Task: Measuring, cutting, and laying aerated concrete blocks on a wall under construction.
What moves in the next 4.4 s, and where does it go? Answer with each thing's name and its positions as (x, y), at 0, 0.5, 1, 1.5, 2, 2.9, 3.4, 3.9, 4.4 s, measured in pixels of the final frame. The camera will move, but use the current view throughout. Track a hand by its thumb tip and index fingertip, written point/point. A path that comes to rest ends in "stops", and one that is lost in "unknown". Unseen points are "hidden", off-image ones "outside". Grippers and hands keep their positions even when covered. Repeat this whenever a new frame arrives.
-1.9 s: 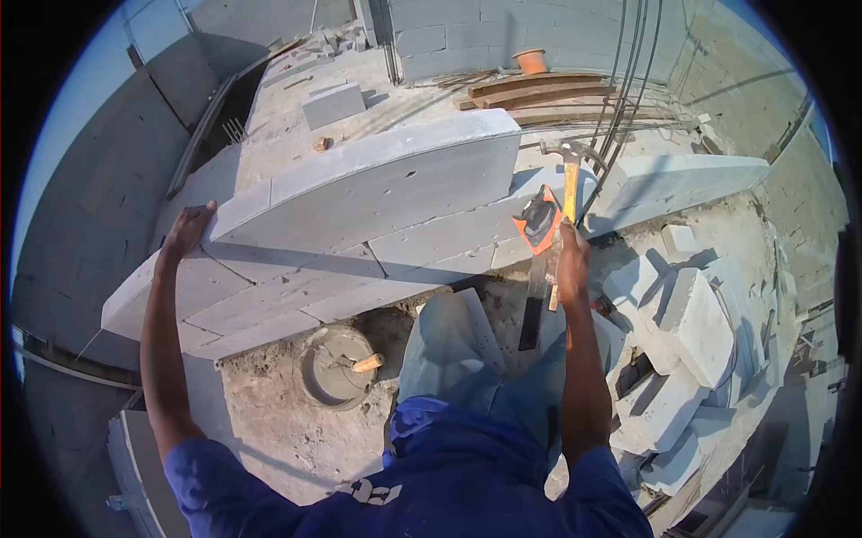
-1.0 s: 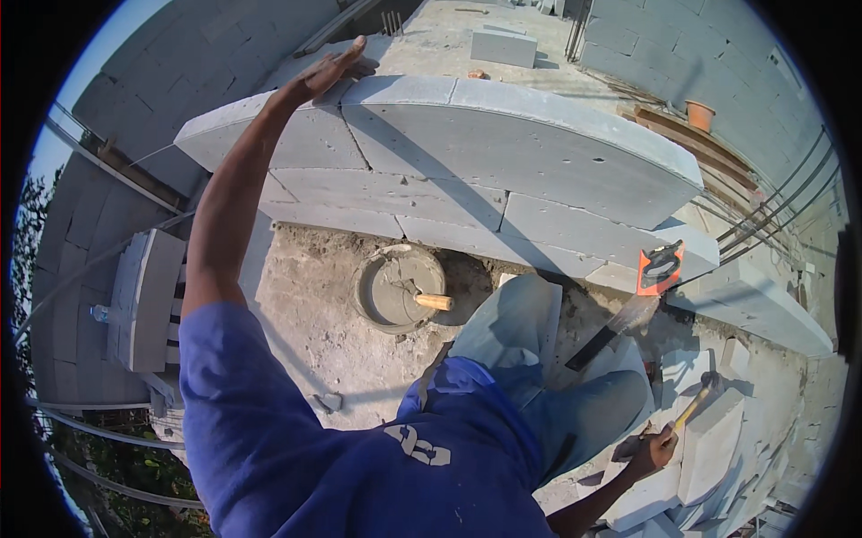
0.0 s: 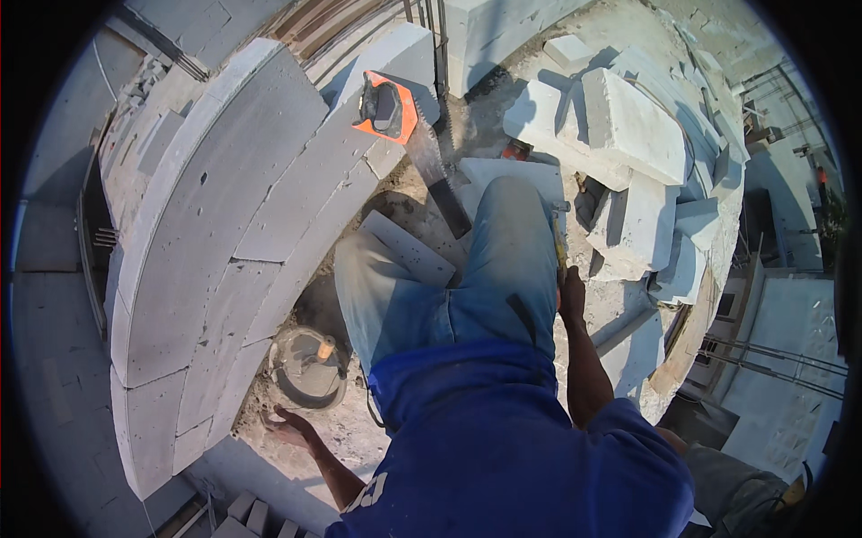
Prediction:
claw hammer with yellow handle: (560, 249) (572, 315) (567, 308) stops
orange and black tape measure: hidden hidden hidden hidden (396, 415) (372, 394) (357, 379) (414, 318) (356, 313)
left hand: (274, 408)/(263, 413) (327, 332)/(298, 324) (377, 285)/(343, 258) (381, 283)/(348, 261) (401, 405)/(396, 402) (416, 320)/(423, 313) (357, 370)/(350, 364) (392, 311)/(409, 313) (363, 315)/(357, 310)
right hand: (558, 269)/(565, 278) (532, 320)/(534, 320) (517, 259)/(548, 252) (531, 258)/(557, 247) (548, 240)/(567, 222) (528, 222)/(561, 202) (474, 246)/(491, 217) (419, 306)/(410, 299) (489, 136)/(488, 150)

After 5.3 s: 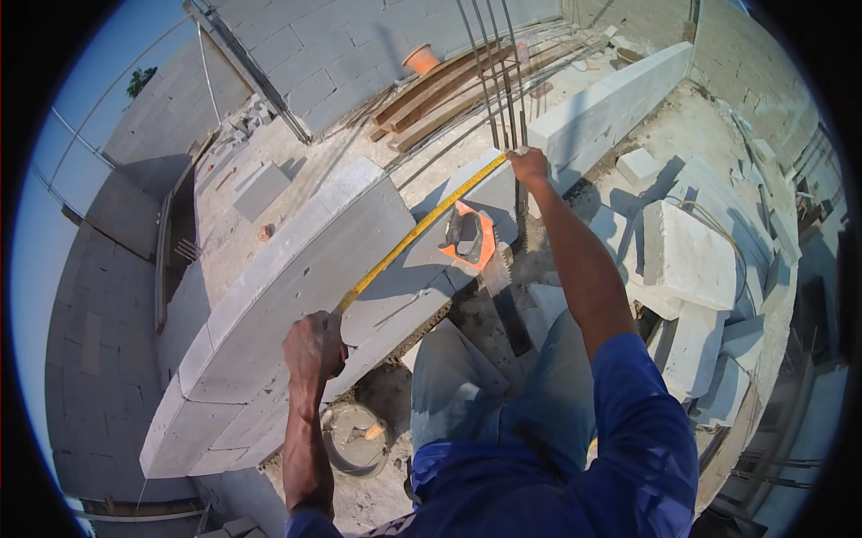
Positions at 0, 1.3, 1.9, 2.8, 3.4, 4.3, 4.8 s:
orange and black tape measure: (333, 352) (337, 357) (336, 352) (349, 345) (355, 344) stops
left hand: (331, 317)/(331, 337) (332, 321)/(328, 339) (313, 325)/(310, 343) (296, 325)/(291, 342) (303, 323)/(297, 337) stops
right hand: (499, 150)/(512, 156) (503, 153)/(505, 157) (493, 172)/(494, 160) (483, 160)/(492, 154) (487, 157)/(486, 159) (493, 157)/(489, 165) (494, 160)/(489, 166)

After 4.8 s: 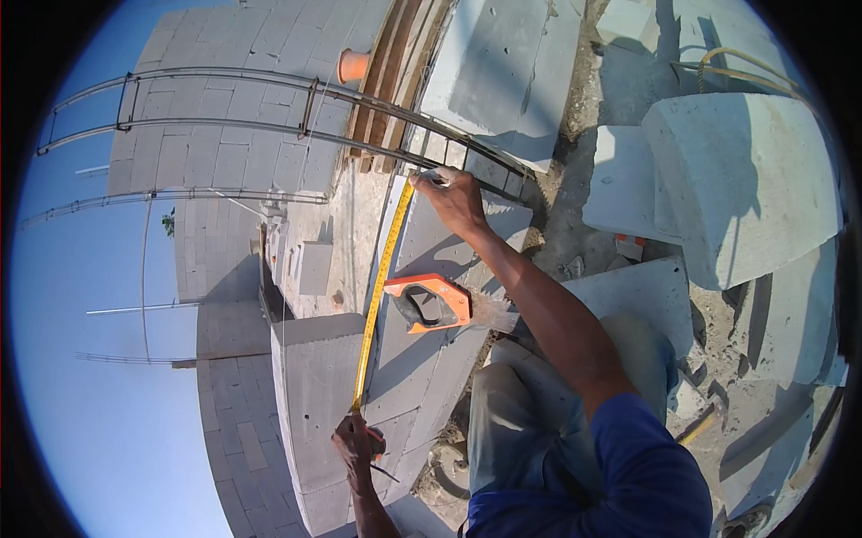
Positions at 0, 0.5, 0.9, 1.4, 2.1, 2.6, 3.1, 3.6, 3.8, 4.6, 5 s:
orange and black tape measure: (372, 443) (369, 438) (369, 440) (371, 444) (491, 435) (490, 438) (505, 431) (499, 437) (496, 433) (522, 413) (624, 401)
aerated concrete block offcut with broken end: (765, 451) (765, 451) (765, 451) (765, 451) (765, 451) (775, 439) (780, 439) (775, 476) (803, 412) (792, 385) (792, 385)
left hand: (354, 416)/(361, 424) (359, 409)/(364, 418) (362, 409)/(367, 417) (373, 411)/(377, 416) (489, 409)/(499, 416) (498, 412)/(505, 420) (507, 406)/(513, 414) (502, 410)/(511, 420) (501, 407)/(508, 416) (546, 391)/(548, 396) (663, 432)/(661, 406)
right hand: (413, 181)/(421, 182) (419, 173)/(428, 177) (421, 170)/(429, 169) (429, 167)/(435, 165) (713, 435)/(731, 433) (744, 465)/(758, 470) (757, 445)/(774, 461) (765, 509)/(781, 476) (793, 435)/(800, 400) (707, 416)/(727, 373) (743, 454)/(756, 433)

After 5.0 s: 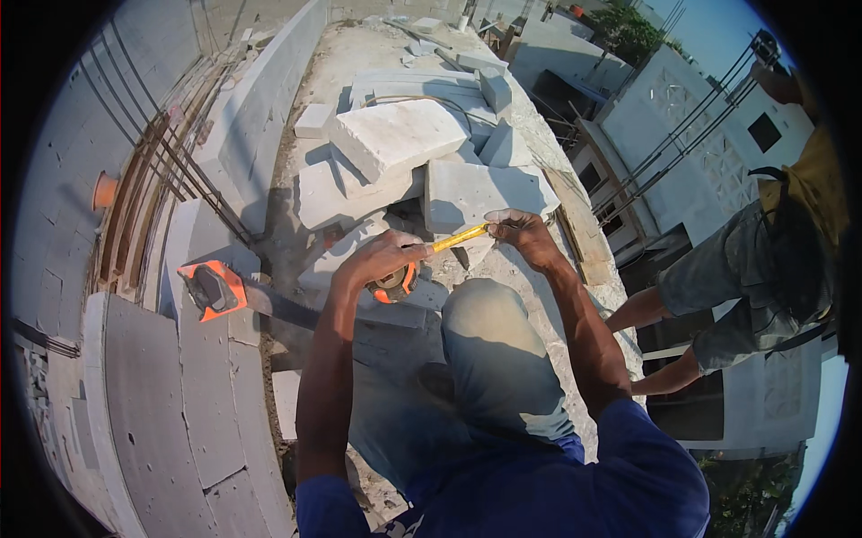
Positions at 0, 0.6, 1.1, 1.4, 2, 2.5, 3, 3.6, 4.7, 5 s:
orange and black tape measure: (393, 280) (398, 242) (387, 237) (395, 233) (400, 225) (401, 186) (405, 183) (398, 313) (361, 271) (361, 271)
hand saw with orange handle: (250, 295) (250, 295) (250, 295) (250, 295) (250, 295) (250, 295) (250, 295) (250, 295) (229, 345) (365, 320)
left hand: (428, 251)/(418, 261) (427, 225)/(421, 226) (411, 230)/(410, 235) (412, 228)/(410, 231) (413, 214)/(410, 219) (418, 177)/(412, 181) (419, 179)/(415, 182) (421, 289)/(400, 287) (238, 326)/(232, 315) (343, 315)/(336, 314)
right hand: (492, 229)/(488, 220) (544, 232)/(545, 230) (537, 242)/(541, 241) (541, 240)/(541, 233) (545, 225)/(546, 216) (531, 188)/(534, 183) (534, 186)/(535, 186) (462, 309)/(462, 300) (610, 338)/(610, 340) (477, 416)/(472, 380)

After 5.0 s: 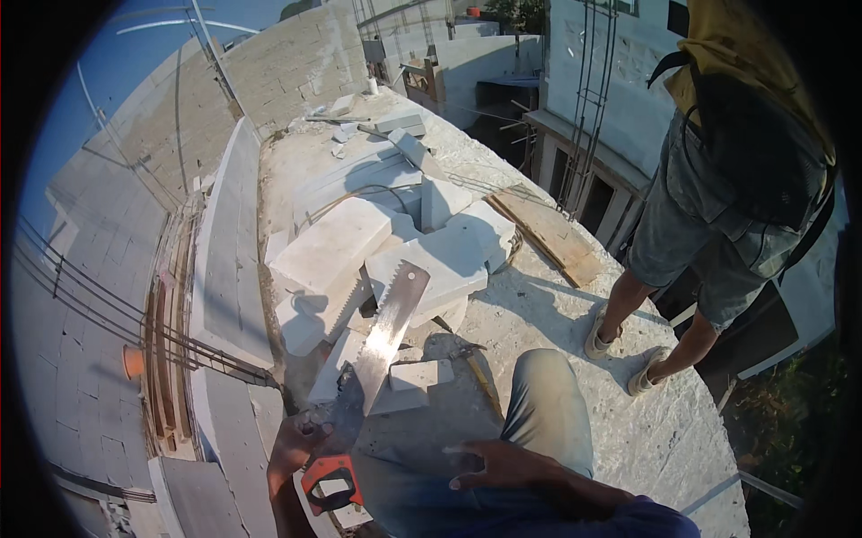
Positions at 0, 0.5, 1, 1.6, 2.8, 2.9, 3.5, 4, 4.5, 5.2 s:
hand saw with orange handle: (343, 428) (488, 299) (496, 279) (502, 298) (499, 283) (486, 262) (488, 270) (490, 269) (490, 271) (530, 343)
left hand: (330, 427)/(326, 427) (456, 293)/(454, 294) (441, 303)/(409, 277) (447, 265)/(416, 251) stops
right hand: (459, 480)/(456, 447) (519, 367)/(520, 351) (511, 314)/(520, 306) (517, 333)/(524, 314) (517, 318)/(518, 310) (504, 292)/(507, 287) (506, 301)/(507, 295) (506, 299)/(510, 294) (508, 302)/(510, 298) (545, 376)/(542, 364)

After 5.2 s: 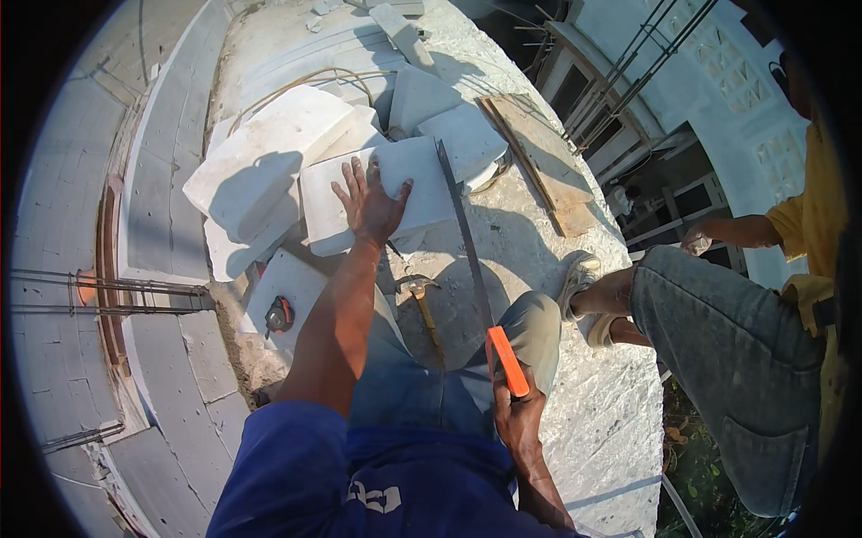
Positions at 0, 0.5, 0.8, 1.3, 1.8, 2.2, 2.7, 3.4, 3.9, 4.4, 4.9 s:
hand saw with orange handle: (492, 325) (488, 317) (463, 217) (460, 219) (460, 224) (473, 264) (461, 260) (459, 233) (457, 231) (457, 242) (461, 292)
right hand: (500, 367)/(500, 350) (494, 359)/(497, 340) (473, 271)/(478, 261) (470, 275)/(477, 264) (473, 277)/(476, 265) (484, 311)/(486, 297) (467, 306)/(471, 297) (464, 284)/(471, 277) (461, 285)/(468, 271) (458, 301)/(467, 288) (456, 344)/(467, 323)

